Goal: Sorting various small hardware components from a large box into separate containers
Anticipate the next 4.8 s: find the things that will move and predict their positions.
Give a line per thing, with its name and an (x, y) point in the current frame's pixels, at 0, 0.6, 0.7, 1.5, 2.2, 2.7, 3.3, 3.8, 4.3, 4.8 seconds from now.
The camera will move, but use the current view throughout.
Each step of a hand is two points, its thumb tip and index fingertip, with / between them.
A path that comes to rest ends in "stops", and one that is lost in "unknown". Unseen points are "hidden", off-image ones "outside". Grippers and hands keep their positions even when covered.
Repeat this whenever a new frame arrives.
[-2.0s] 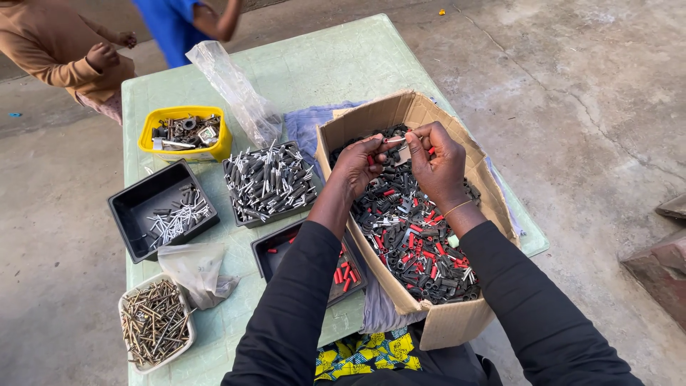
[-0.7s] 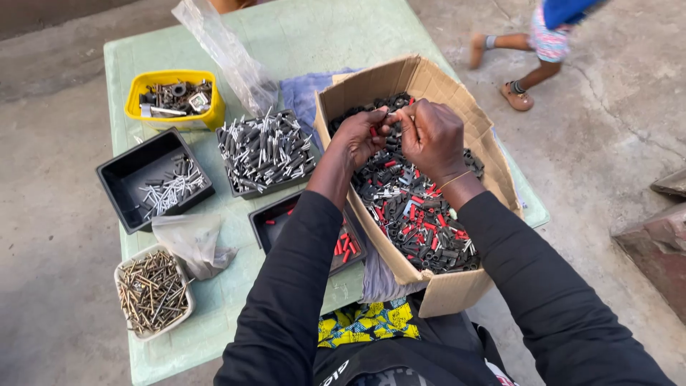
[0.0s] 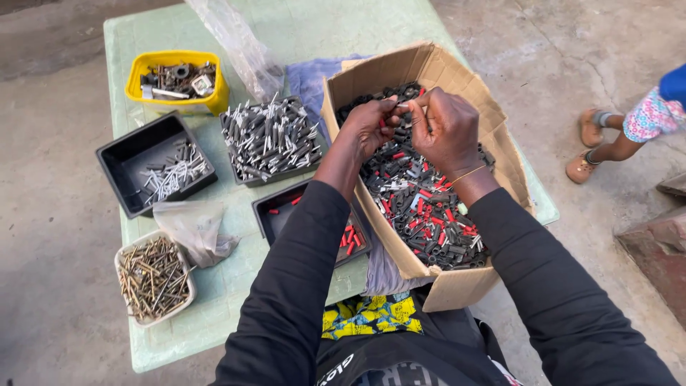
first handful of red plastic sleeves: (383, 123) (388, 116) (389, 114) (396, 104) (386, 110) (380, 106) (374, 102) (369, 113) (370, 115) (377, 117)
thin silver rivet pin: (401, 104) (407, 102) (415, 98) hidden hidden hidden hidden hidden hidden hidden
left hand: (398, 100)/(401, 101) (397, 101)/(399, 104) (399, 103)/(397, 116) (395, 97)/(398, 108) (392, 100)/(392, 102) (388, 105)/(388, 120) (379, 88)/(374, 90) (362, 94)/(365, 90) (362, 91)/(373, 87) (374, 97)/(385, 96)
right hand: (413, 100)/(417, 104) (423, 89)/(428, 100) (433, 88)/(436, 101) (408, 134)/(410, 130) (397, 155)/(406, 151) unknown

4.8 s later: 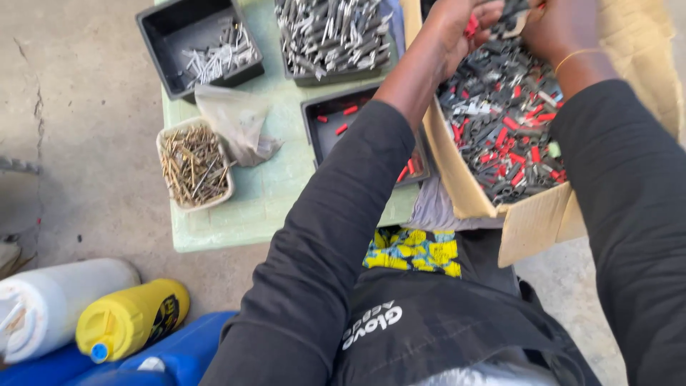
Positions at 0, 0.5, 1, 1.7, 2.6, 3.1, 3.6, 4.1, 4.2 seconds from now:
first handful of red plastic sleeves: (472, 26) (494, 43) (473, 22) (470, 26) (469, 19) (469, 17) (356, 82) (312, 127) (310, 129)
left hand: outside (515, 12)/(530, 8) outside outside outside outside (329, 39)/(363, 20) (260, 98)/(304, 63) (261, 99)/(304, 63)
right hand: (537, 14)/(540, 21) (528, 9)/outside (451, 116)/(463, 70) (504, 77)/(520, 68) (472, 99)/(465, 90) (481, 97)/(471, 100) (476, 102)/(469, 98) (478, 63)/(476, 57) (484, 44)/(473, 31)

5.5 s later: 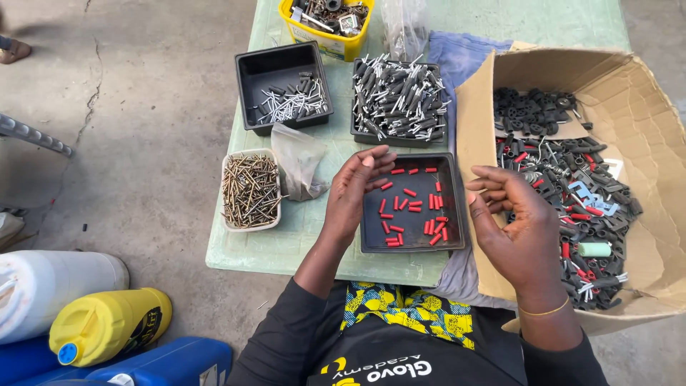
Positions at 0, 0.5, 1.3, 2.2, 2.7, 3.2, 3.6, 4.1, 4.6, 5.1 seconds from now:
left hand: (369, 159)/(388, 150) (425, 196)/(424, 162) (414, 212)/(408, 176) (91, 149)/(26, 185) (398, 161)/(402, 140) (533, 141)/(542, 133) (514, 138)/(514, 142) (510, 151)/(513, 150) (524, 162)/(523, 164) (525, 168)/(522, 167)
right hand: (475, 197)/(474, 171) (468, 202)/(468, 177) (466, 202)/(465, 176) (465, 203)/(462, 179) (583, 149)/(567, 142) (530, 164)/(533, 151) (534, 173)/(538, 167) (536, 173)/(530, 163) (553, 172)/(547, 166) (545, 179)/(550, 182)

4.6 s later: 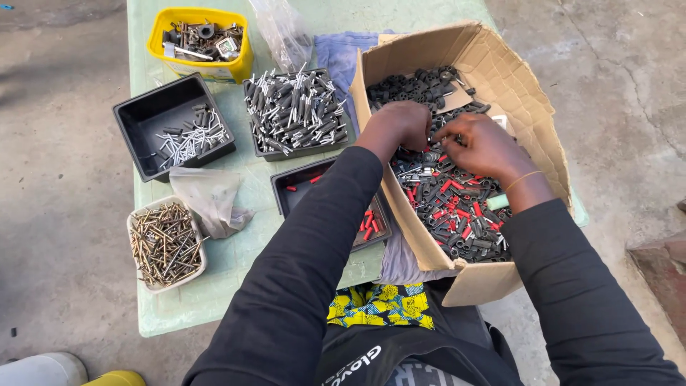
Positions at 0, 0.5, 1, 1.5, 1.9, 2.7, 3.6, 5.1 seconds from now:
second handful of red plastic sleeves: hidden hidden hidden (449, 115) (443, 101) hidden hidden hidden
left hand: (423, 141)/(422, 142) (423, 147)/(420, 147) (428, 130)/(424, 130) (446, 119)/(446, 111) (437, 99)/(438, 107) (444, 75)/(437, 96) (444, 141)/(444, 141) (426, 79)/(425, 100)
right hand: (446, 144)/(441, 140) (441, 152)/(447, 153) (428, 162)/(436, 155) (458, 123)/(455, 117) (505, 103)/(495, 104) (488, 134)/(487, 138) (440, 127)/(439, 120) (414, 164)/(413, 152)

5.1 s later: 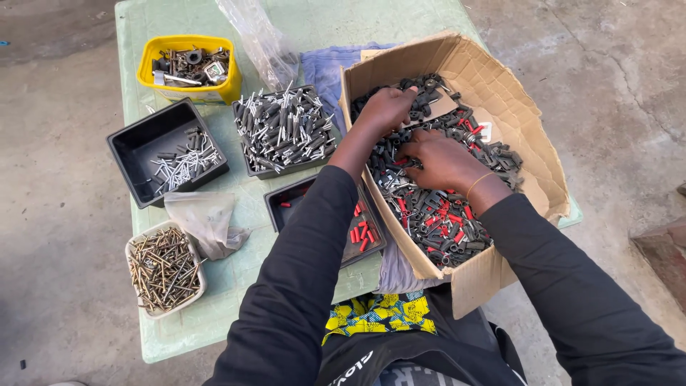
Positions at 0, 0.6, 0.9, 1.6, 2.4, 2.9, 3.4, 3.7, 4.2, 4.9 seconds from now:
second handful of red plastic sleeves: hidden (406, 139) (404, 145) (409, 124) (409, 144) (412, 138) (409, 111) (404, 109) (383, 96) (389, 95)
small silver keys on a ring: hidden hidden hidden hidden hidden hidden hidden (425, 151) (470, 99) hidden
left hand: (411, 88)/(412, 107) (435, 114)/(427, 140) (435, 120)/(427, 143) (428, 103)/(423, 117) (436, 116)/(429, 145) (432, 118)/(427, 134) (421, 92)/(419, 110) (417, 84)/(417, 101) (379, 74)/(392, 77) (388, 76)/(401, 75)
right hand: (405, 171)/(404, 159) (432, 143)/(434, 132) (440, 133)/(440, 121) (443, 172)/(441, 165) (434, 143)/(430, 129) (444, 132)/(435, 121) (409, 182)/(411, 181) (437, 143)/(432, 147) (475, 95)/(478, 89) (473, 128)/(460, 113)

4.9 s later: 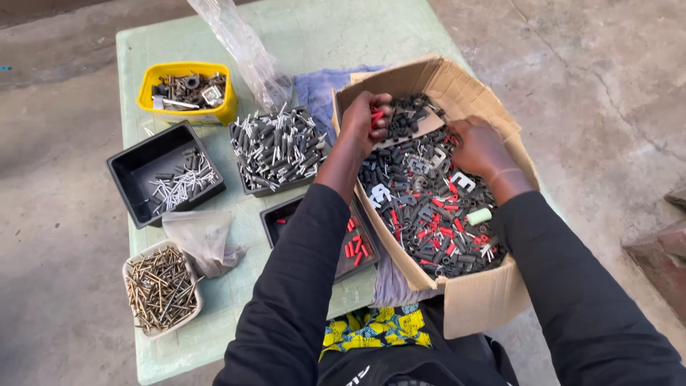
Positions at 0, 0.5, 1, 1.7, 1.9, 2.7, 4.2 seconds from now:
second handful of red plastic sleeves: (376, 118) (376, 120) (388, 132) (393, 141) (392, 143) (394, 144) (404, 155)
left hand: (374, 101)/(387, 100) (376, 100)/(389, 102) (394, 116)/(405, 119) (404, 115)/(413, 134) (405, 115)/(413, 135) (409, 107)/(417, 141) (416, 136)/(428, 146)
right hand: (457, 148)/(445, 133) (457, 150)/(445, 142) (442, 154)/(438, 148) (443, 156)/(439, 150) (462, 150)/(452, 142) (437, 157)/(440, 155) (453, 200)/(450, 191)

